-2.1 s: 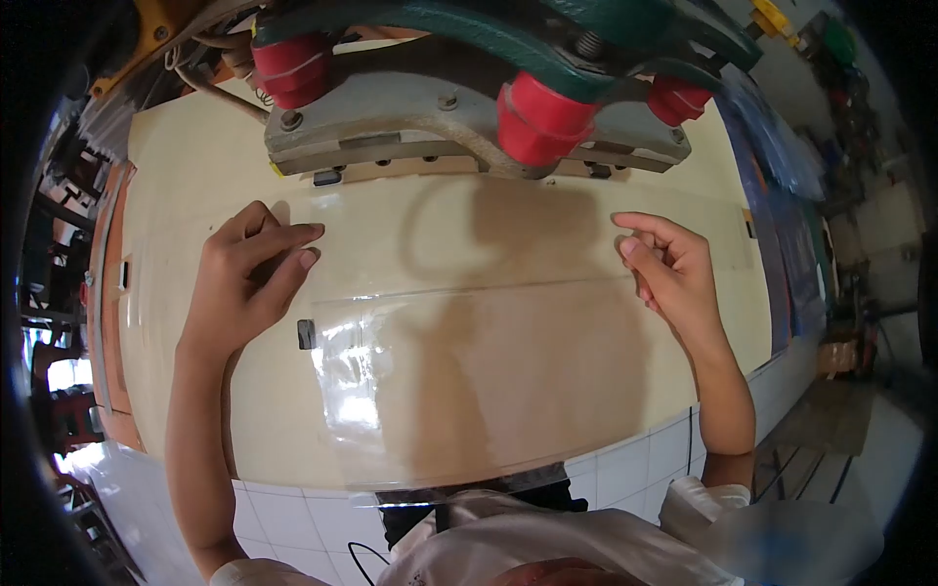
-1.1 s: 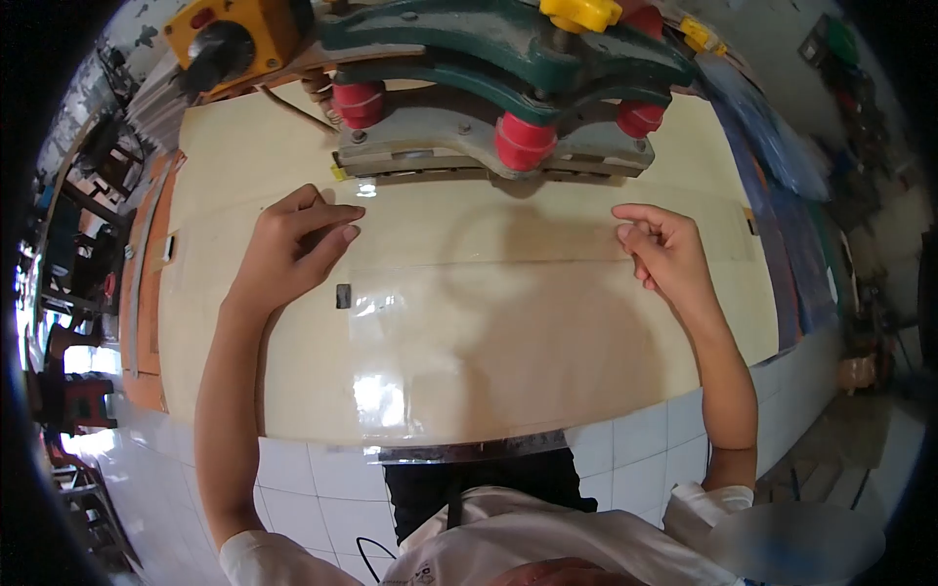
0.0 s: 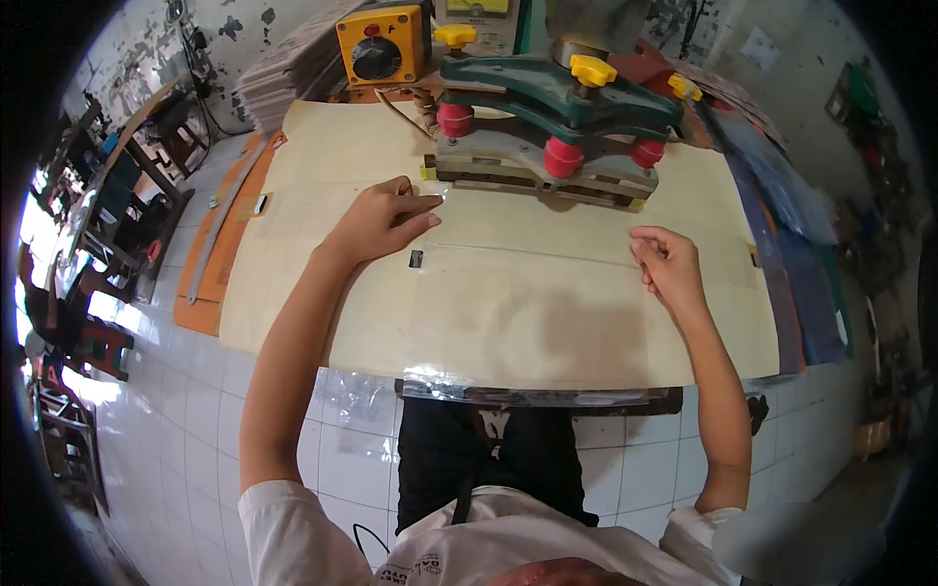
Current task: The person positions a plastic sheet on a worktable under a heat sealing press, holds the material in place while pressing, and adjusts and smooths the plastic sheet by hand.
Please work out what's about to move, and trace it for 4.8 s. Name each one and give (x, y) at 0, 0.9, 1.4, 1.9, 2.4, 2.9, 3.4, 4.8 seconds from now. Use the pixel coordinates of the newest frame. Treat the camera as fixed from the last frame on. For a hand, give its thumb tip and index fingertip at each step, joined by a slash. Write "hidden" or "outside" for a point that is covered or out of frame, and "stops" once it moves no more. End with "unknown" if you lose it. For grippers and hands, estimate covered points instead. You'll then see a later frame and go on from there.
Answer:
left hand: (433, 221)/(436, 202) (431, 219)/(435, 200) (422, 215)/(430, 198) (386, 275)/(387, 226) (317, 287)/(311, 268) (310, 289)/(309, 278) (304, 292)/(307, 288) (300, 291)/(303, 289)
right hand: (636, 242)/(631, 236) (638, 242)/(633, 236) (647, 241)/(641, 238) (716, 313)/(715, 302) (713, 322)/(711, 317) (722, 322)/(720, 317) stops

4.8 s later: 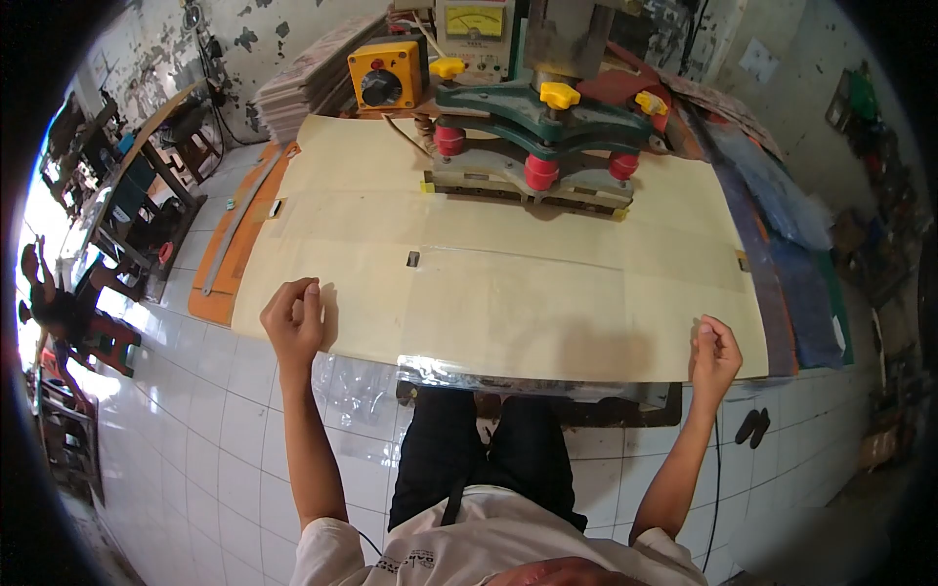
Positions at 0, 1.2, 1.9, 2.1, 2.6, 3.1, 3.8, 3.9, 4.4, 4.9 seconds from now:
left hand: (309, 286)/(313, 284) (308, 284)/(311, 284) (312, 290)/(314, 289) (312, 299)/(315, 293) (395, 501)/(402, 496) (426, 515)/(435, 502) unknown
right hand: (704, 323)/(702, 318) (701, 327)/(699, 322) (691, 333)/(689, 328) (691, 338)/(688, 333) (545, 499)/(539, 493) (585, 534)/(578, 528) stops

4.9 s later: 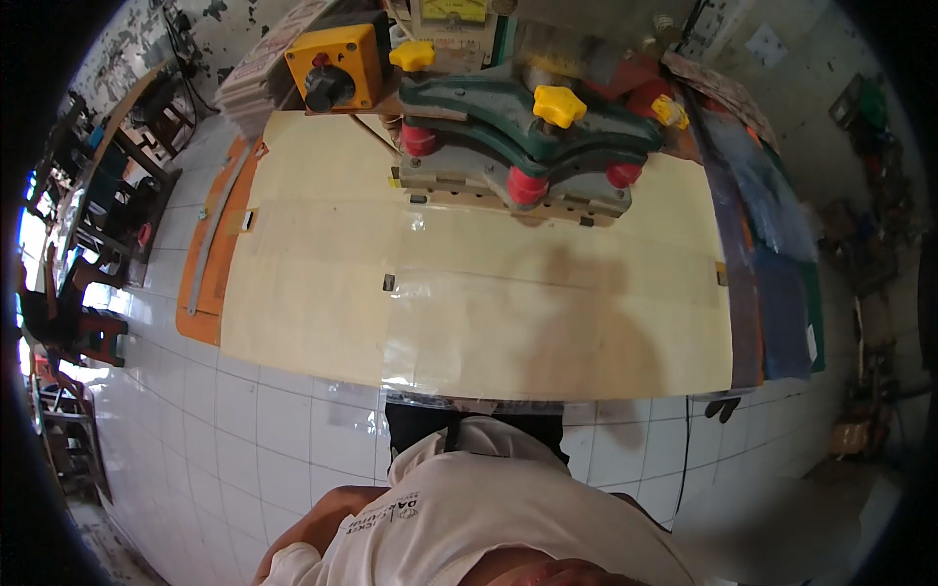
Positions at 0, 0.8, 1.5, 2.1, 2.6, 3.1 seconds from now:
clear plastic sheet: (498, 272) (498, 272) (498, 272) (498, 272) (492, 275) (475, 292)
left hand: (396, 521)/(414, 504) (396, 496)/(402, 490) (406, 293)/(410, 274) stops
right hand: (558, 518)/(547, 510) (570, 499)/(556, 488) (694, 294)/(716, 301) (690, 291)/(716, 294) (687, 295)/(695, 292) (678, 427)/(677, 427)

